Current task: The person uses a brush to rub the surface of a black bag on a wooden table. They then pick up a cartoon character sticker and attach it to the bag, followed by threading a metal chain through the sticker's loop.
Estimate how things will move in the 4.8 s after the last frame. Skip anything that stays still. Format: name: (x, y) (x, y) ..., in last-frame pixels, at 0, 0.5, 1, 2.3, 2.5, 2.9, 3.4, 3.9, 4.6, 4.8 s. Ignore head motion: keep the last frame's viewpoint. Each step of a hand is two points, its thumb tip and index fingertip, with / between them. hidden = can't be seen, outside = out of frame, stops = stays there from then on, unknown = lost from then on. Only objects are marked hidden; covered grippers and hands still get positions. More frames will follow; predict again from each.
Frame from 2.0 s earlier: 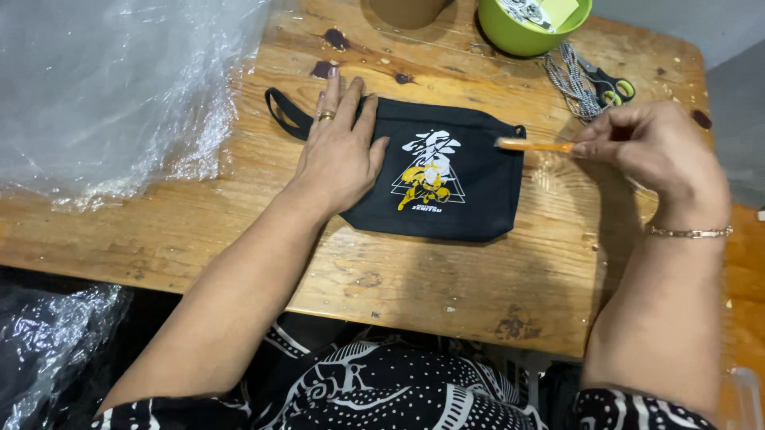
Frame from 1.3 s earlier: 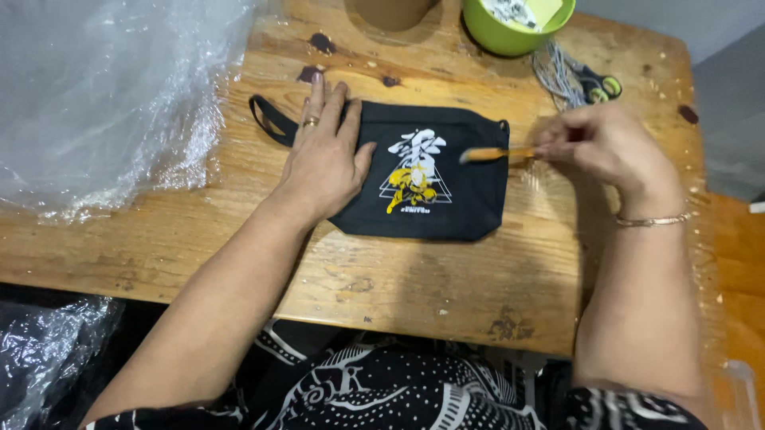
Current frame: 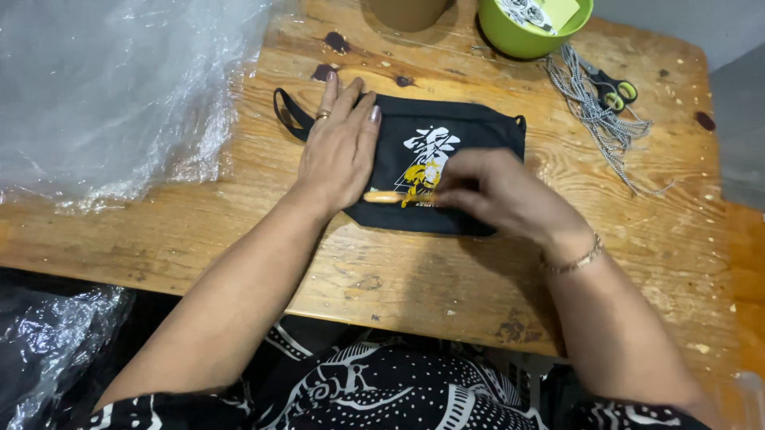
orange toothbrush: (424, 198) (495, 197) (492, 197) (539, 125) (515, 173) (501, 195) (522, 104) (487, 107) (510, 101) (454, 139)
black printed pouch with wrist strap: (430, 165) (427, 152) (429, 154) (408, 144) (409, 145) (414, 150) (409, 147) (413, 152) (416, 159) (414, 160)
left hand: (375, 115)/(374, 96) (382, 126)/(367, 91) (383, 129)/(370, 89) (424, 179)/(421, 132) (422, 182)/(422, 136) (422, 189)/(408, 96) (422, 190)/(402, 84) (426, 199)/(384, 83) (422, 209)/(392, 110) (426, 210)/(391, 110)
right hand: (434, 201)/(441, 200) (515, 203)/(514, 198) (511, 202)/(513, 199) (550, 134)/(549, 127) (531, 174)/(520, 172) (514, 195)/(510, 194) (529, 105)/(533, 102) (500, 114)/(505, 118) (522, 112)/(530, 110) (467, 143)/(474, 140)

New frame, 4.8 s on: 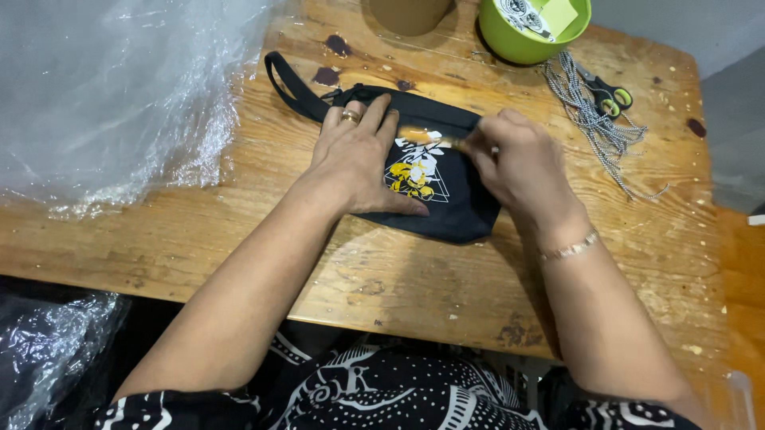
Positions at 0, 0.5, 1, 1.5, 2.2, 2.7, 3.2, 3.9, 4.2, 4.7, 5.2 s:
orange toothbrush: (454, 143) (448, 121) (492, 114) (488, 112) (456, 128) (466, 129) (443, 218) (436, 195) (550, 166) (526, 138) (553, 184)
left hand: (428, 214)/(392, 113) (430, 211)/(387, 108) (432, 211)/(391, 112) (430, 208)/(385, 112) (432, 208)/(386, 114) (432, 208)/(389, 101) (401, 115)/(364, 63) (390, 103)/(369, 71) (416, 135)/(398, 97) (415, 169)/(405, 121) (430, 167)/(413, 142)
right hand: (467, 147)/(474, 144) (462, 126)/(465, 124) (502, 122)/(509, 123) (503, 125)/(511, 124) (466, 132)/(473, 133) (482, 134)/(486, 135) (449, 222)/(454, 219) (449, 197)/(461, 197) (577, 174)/(574, 174) (531, 159)/(541, 155) (539, 179)/(551, 173)

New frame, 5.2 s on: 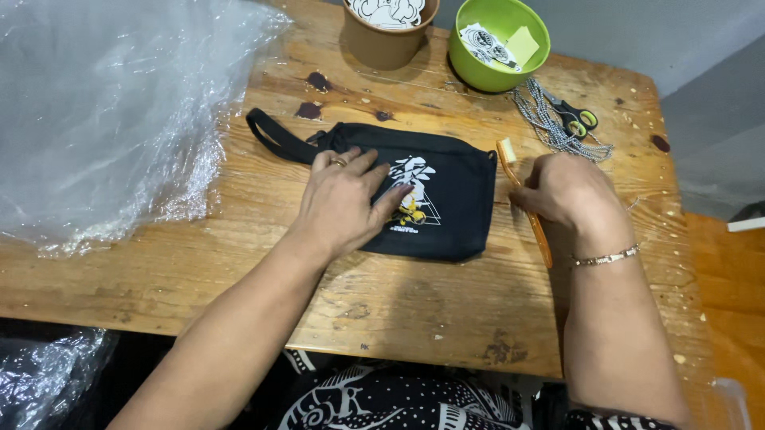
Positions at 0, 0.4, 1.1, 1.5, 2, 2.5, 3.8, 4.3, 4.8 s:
cartoon skull-and-crossbones tag: hidden hidden hidden hidden hidden hidden outside (452, 53) (432, 167)
left hand: (408, 192)/(392, 169) (402, 192)/(393, 147) (395, 171)/(383, 143) (404, 188)/(385, 156) (392, 133)/(374, 135) (397, 30)/(394, 35) outside/(393, 5) (450, 72)/(444, 81) (441, 144)/(432, 145)
right hand: (515, 199)/(526, 192) (386, 203)/(419, 146) (399, 197)/(424, 148) (397, 199)/(419, 155) (396, 205)/(417, 158) (424, 88)/(436, 82) outside (485, 6)/(469, 38) (455, 151)/(459, 157)

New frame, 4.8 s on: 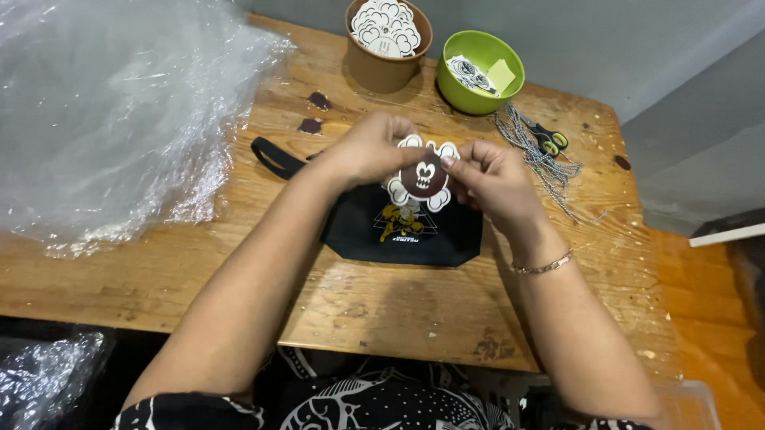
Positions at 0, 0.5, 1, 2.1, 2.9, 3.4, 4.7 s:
cartoon skull-and-crossbones tag: (423, 176) (411, 197) (409, 197) (408, 198) (425, 196) (414, 195) (425, 212)
left hand: (431, 155)/(423, 156) (409, 174)/(411, 181) (408, 178)/(409, 184) (414, 180)/(413, 180) (433, 188)/(429, 178) (423, 172)/(418, 179) (432, 195)/(429, 195)
right hand: (444, 161)/(448, 167) (425, 181)/(422, 170) (441, 177)/(430, 165) (521, 155)/(523, 150) (442, 185)/(439, 192) (463, 189)/(460, 197) (515, 162)/(514, 157)

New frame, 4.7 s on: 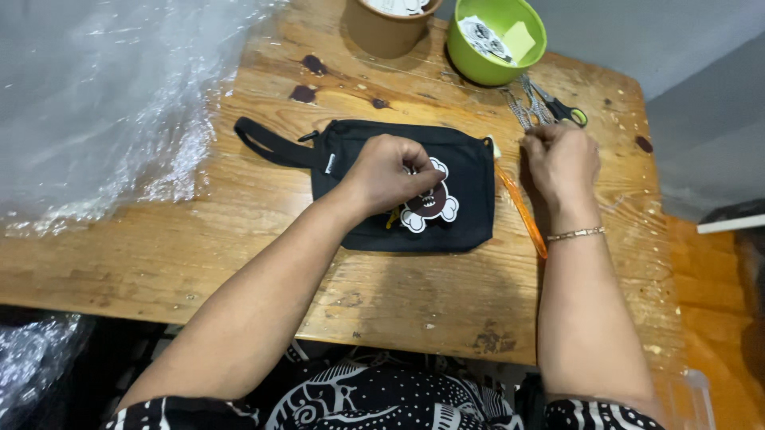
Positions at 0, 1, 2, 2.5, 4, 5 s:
cartoon skull-and-crossbones tag: (427, 196) (425, 193) (421, 198) (428, 185) (435, 181) (440, 177)
left hand: (436, 177)/(432, 177) (438, 165)/(436, 170) (436, 178)/(436, 170) (429, 172)/(435, 150) (428, 175)/(438, 158) (434, 167)/(443, 150)
right hand: (527, 140)/(526, 135) (456, 168)/(454, 154) (460, 166)/(455, 156) (450, 167)/(448, 168) stops

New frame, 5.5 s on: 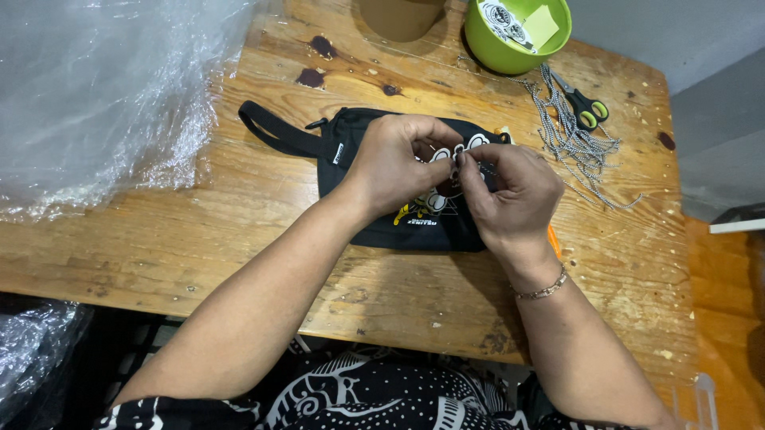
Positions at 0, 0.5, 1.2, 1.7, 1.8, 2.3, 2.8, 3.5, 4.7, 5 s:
left hand: (448, 165)/(463, 145) (448, 160)/(461, 142) (449, 161)/(463, 138) (441, 154)/(457, 125) (440, 155)/(456, 124) (442, 160)/(457, 127) (446, 167)/(464, 134) (450, 163)/(464, 138) (446, 156)/(462, 127) (446, 157)/(461, 126)
right hand: (464, 153)/(465, 157) (461, 157)/(463, 160) (463, 153)/(464, 151) (470, 156)/(467, 153) (472, 155)/(468, 149) (462, 155)/(458, 153) (462, 156)/(464, 155) (466, 150)/(464, 145) (464, 154)/(459, 148) (461, 156)/(468, 139)

